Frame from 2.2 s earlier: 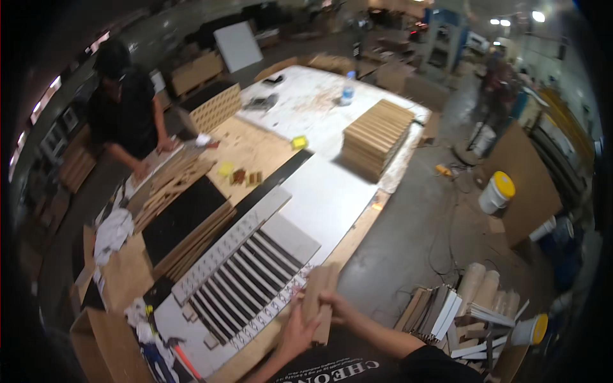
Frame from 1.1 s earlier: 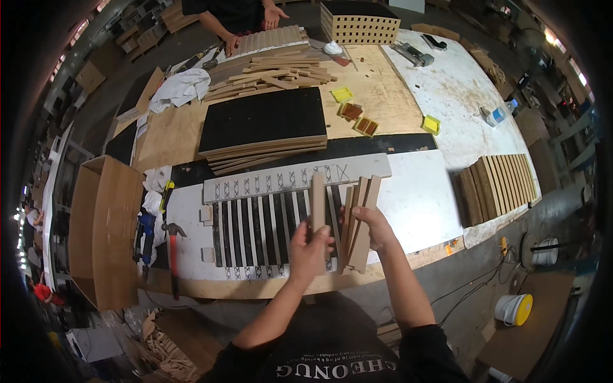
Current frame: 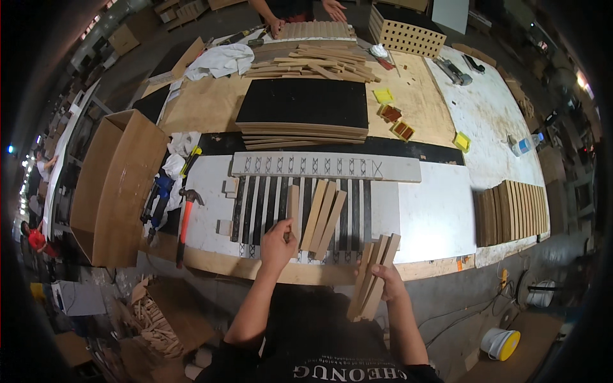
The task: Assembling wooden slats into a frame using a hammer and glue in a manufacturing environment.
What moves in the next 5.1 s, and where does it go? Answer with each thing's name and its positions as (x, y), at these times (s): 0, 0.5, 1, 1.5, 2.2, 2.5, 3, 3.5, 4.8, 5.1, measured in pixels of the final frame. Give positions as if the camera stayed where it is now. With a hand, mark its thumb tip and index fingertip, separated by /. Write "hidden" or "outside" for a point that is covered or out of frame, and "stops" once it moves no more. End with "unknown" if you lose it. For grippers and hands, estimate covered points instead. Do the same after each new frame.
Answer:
bundle of wooden slats: (374, 278) (369, 279) (359, 276) (372, 263) (371, 270) (372, 274) (372, 273) (378, 270) (375, 270) (368, 272)
wooden slat: (314, 214) (314, 214) (293, 200) (272, 205) (277, 208) (286, 206) (285, 211) stops
wooden slat: (323, 216) (323, 216) (323, 216) (323, 216) (323, 216) (323, 216) (333, 206) (311, 204) (310, 212) (310, 212)
wooden slat: (331, 225) (331, 225) (331, 225) (331, 225) (331, 225) (331, 225) (331, 225) (331, 225) (257, 226) (269, 216)
left hand: (293, 237)/(292, 220) (303, 230)/(296, 211) (318, 223)/(312, 210) (285, 220)/(271, 204) (283, 225)/(274, 215) (301, 227)/(289, 211) (337, 234)/(332, 213) (311, 231)/(307, 214) (273, 252)/(261, 234) (278, 239)/(272, 221)
right hand: (373, 268)/(364, 257) (368, 270)/(358, 257) (360, 268)/(352, 256) (372, 251)/(368, 241) (374, 258)/(362, 250) (374, 262)/(362, 253) (373, 261)/(362, 251) (382, 260)/(369, 249) (381, 257)/(367, 243) (371, 261)/(359, 246)

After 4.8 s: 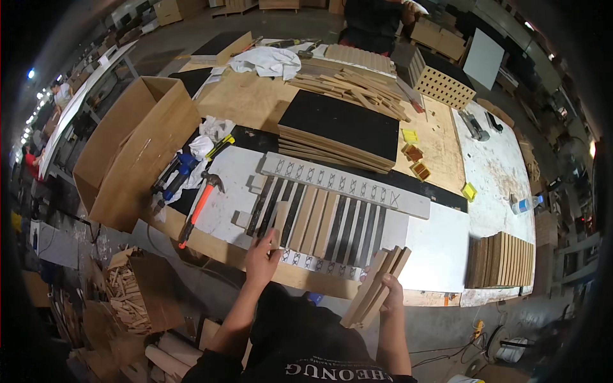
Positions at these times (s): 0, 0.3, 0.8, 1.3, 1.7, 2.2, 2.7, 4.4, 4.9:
bundle of wooden slats: (376, 287) (370, 288) (367, 283) (355, 272) (357, 277) (357, 281) (355, 285) (366, 290) (362, 283)
wooden slat: (280, 224) (292, 218) stops
wooden slat: hidden hidden hidden hidden (341, 240) (255, 209) (266, 211) (286, 199) (279, 213)
left hand: (282, 253)/(275, 234) (288, 242)/(287, 225) (315, 237)/(315, 228) (340, 278)/(337, 274) (330, 264)/(330, 255) (257, 232)/(254, 222) (265, 234)/(262, 230) (278, 220)/(276, 210) (279, 229)/(275, 218)
right hand: (386, 276)/(373, 262) (376, 278)/(365, 263) (378, 269)/(372, 259) (366, 258)/(358, 242) (368, 261)/(355, 246) (370, 269)/(351, 258) (370, 273)/(354, 255) (378, 278)/(365, 258) (377, 272)/(360, 264)

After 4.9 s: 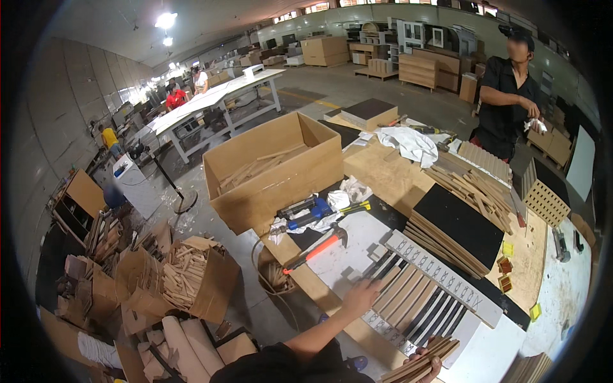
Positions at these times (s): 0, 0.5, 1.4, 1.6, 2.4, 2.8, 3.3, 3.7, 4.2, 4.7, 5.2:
bundle of wooden slats: (421, 361) (418, 363) (420, 353) (416, 355) (407, 363) (413, 361) (417, 356) (415, 360) stops
wooden slat: hidden hidden (426, 341) (422, 340) (375, 270) (378, 273) stops
left hand: (377, 294)/(378, 284) (379, 291)/(382, 281) (405, 359)/(403, 350) (406, 354)/(404, 345) (362, 289)/(364, 277) (363, 291)/(367, 281) (389, 342)/(393, 335) (391, 356)/(399, 347) (353, 288)/(352, 279) (348, 291)/(340, 286) (341, 287)/(335, 288)
right hand: (439, 355)/(427, 346) (433, 358)/(429, 336) (432, 347)/(426, 338) (423, 348)/(416, 341) (417, 356)/(417, 340) (422, 355)/(423, 338) (428, 353)/(428, 331) (428, 356)/(427, 334) stops

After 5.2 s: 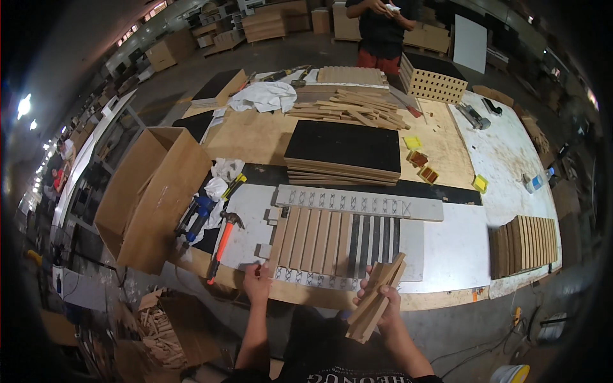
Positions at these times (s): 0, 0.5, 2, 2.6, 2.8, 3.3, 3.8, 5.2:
bundle of wooden slats: (376, 298) (379, 298) (385, 298) (394, 297) (393, 297) (395, 296) (397, 294) (390, 296)
wooden slat: hidden hidden (385, 256) (367, 241) (368, 249) (365, 254) (362, 241) (390, 248)
left hand: (266, 267)/(263, 271) (271, 265)/(271, 265) (350, 279)/(355, 267) (349, 274)/(354, 264) (351, 286)/(356, 276) (340, 291)/(344, 284) (344, 275)/(349, 265) (361, 285)/(361, 274)
right hand: (384, 288)/(370, 269) (387, 289)/(374, 269) (388, 286)/(383, 270) (399, 284)/(391, 266) (399, 285)/(391, 266) (401, 283)/(392, 264) (405, 281)/(396, 261) (394, 282)/(389, 269)

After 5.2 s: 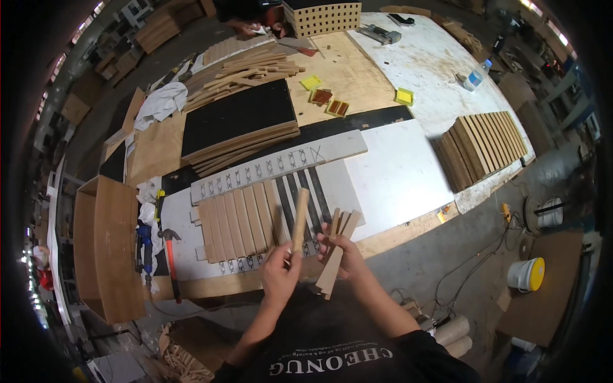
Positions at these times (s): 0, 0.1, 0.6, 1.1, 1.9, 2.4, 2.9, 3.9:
bundle of wooden slats: (336, 253) (339, 253) (352, 248) (342, 248) (346, 247) (345, 247) (350, 243) (360, 239)
wooden slat: (300, 220) (284, 210) (287, 211) (294, 204) stops
wooden slat: hidden hidden hidden hidden hidden hidden (343, 233) (319, 199)
left hand: (297, 253)/(292, 242) (290, 243)/(283, 228) (301, 252)/(293, 226) (316, 257)/(304, 228) (308, 235)/(296, 215) (310, 234)/(298, 206) (326, 257)/(325, 256) (319, 242)/(323, 219)
right hand: (332, 238)/(324, 225) (334, 237)/(327, 227) (348, 232)/(341, 218) (338, 229)/(335, 218) (338, 227)/(340, 219) (339, 228)/(339, 220) (354, 230)/(339, 208) (361, 229)/(355, 219)

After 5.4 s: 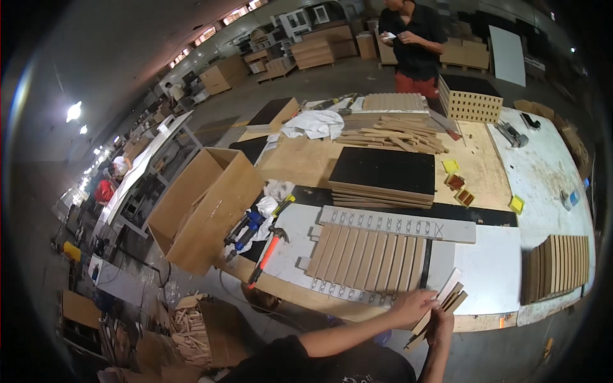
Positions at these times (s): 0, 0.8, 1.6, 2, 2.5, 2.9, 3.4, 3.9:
bundle of wooden slats: (437, 316) (426, 316) (433, 317) (381, 261) (197, 198) stops
wooden slat: (442, 295) (424, 261) (423, 252) (429, 265) stops
small white rag: (267, 205) (267, 205) (267, 205) (267, 205) (267, 205) (270, 204) (276, 207) (290, 217)
left hand: (435, 302)/(433, 291) (427, 277)/(422, 259) (413, 294)/(423, 262) (357, 284)/(355, 256) (228, 210)/(217, 198) (267, 216)/(261, 206) (276, 206)/(273, 205) (262, 198)/(259, 182)
right hand: (440, 303)/(438, 297) (428, 301)/(430, 296) (444, 298)/(444, 295) (376, 272)/(385, 253) (377, 275)/(386, 263) (372, 276)/(380, 266) (352, 271)/(365, 262) (276, 223)/(299, 205)

